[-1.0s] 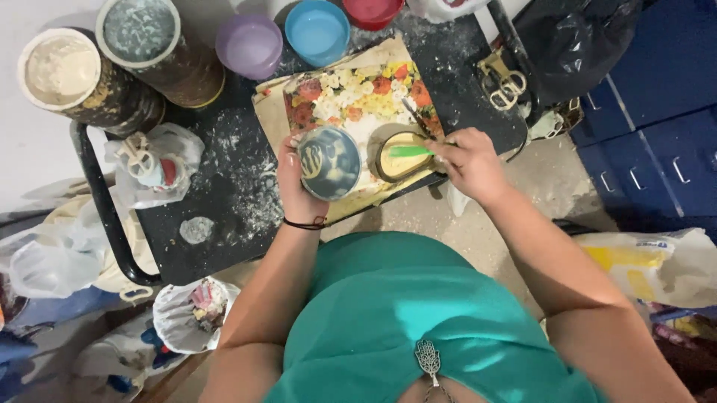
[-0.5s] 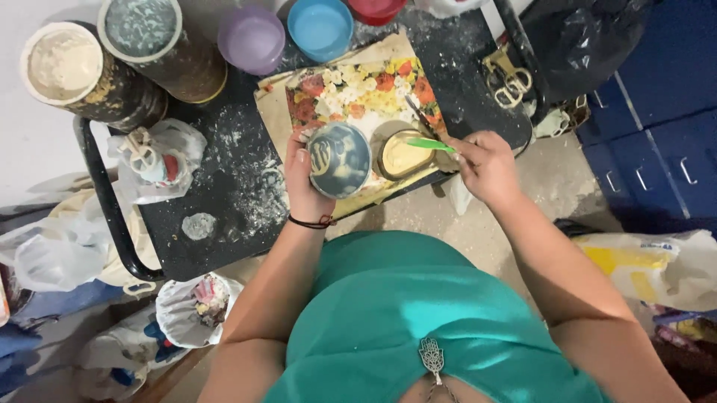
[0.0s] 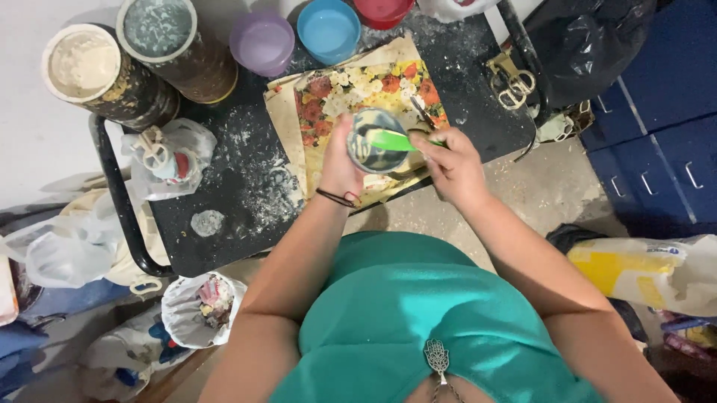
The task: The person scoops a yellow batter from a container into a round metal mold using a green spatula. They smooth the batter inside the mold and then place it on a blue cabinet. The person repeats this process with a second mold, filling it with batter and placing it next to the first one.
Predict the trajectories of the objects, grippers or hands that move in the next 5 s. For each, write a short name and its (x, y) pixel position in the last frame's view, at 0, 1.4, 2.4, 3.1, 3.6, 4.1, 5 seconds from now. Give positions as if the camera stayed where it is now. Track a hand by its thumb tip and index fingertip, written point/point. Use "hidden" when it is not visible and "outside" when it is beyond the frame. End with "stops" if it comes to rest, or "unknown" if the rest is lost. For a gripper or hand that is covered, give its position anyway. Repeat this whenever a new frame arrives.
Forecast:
small blue-gray mixing bowl: (376, 141) (340, 143) (273, 190) (247, 199) stops
green spatula: (403, 142) (434, 141) (348, 173) (329, 166) (404, 199) (400, 224) (187, 222)
tall dark canister of cream powder: (110, 78) (110, 78) (110, 78) (110, 78) (112, 79) (2, 76) (163, 243)
left hand: (351, 114)/(372, 112) (309, 126)/(317, 121) (248, 176)/(256, 166) (237, 206)/(226, 188) (124, 93)/(87, 88) (4, 109)/outside (171, 283)/(149, 251)
right hand: (427, 152)/(416, 140) (454, 158)/(448, 144) (365, 184)/(360, 181) (332, 183)/(332, 176) (411, 216)/(413, 227) (401, 259)/(403, 250) (201, 225)/(190, 219)

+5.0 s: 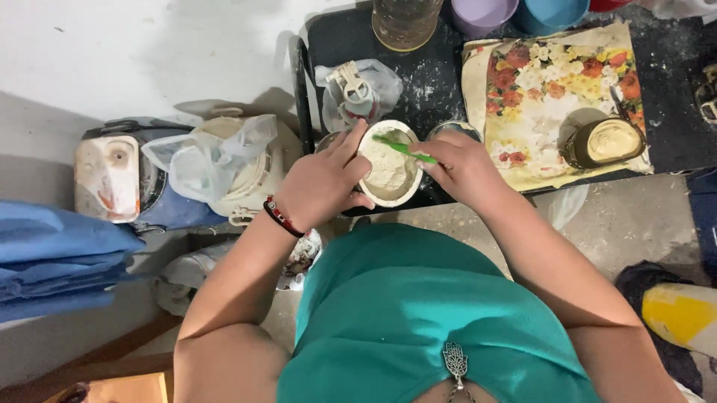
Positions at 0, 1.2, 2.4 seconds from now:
green spatula: (406, 150) (460, 143) (424, 159)
tall dark canister of cream powder: (379, 165) (390, 154) (391, 158)
left hand: (372, 204)/(359, 170) (395, 196)/(382, 161) (398, 199)/(384, 165)
right hand: (418, 156)/(411, 147) (500, 130)/(495, 133) (434, 153)/(428, 150)

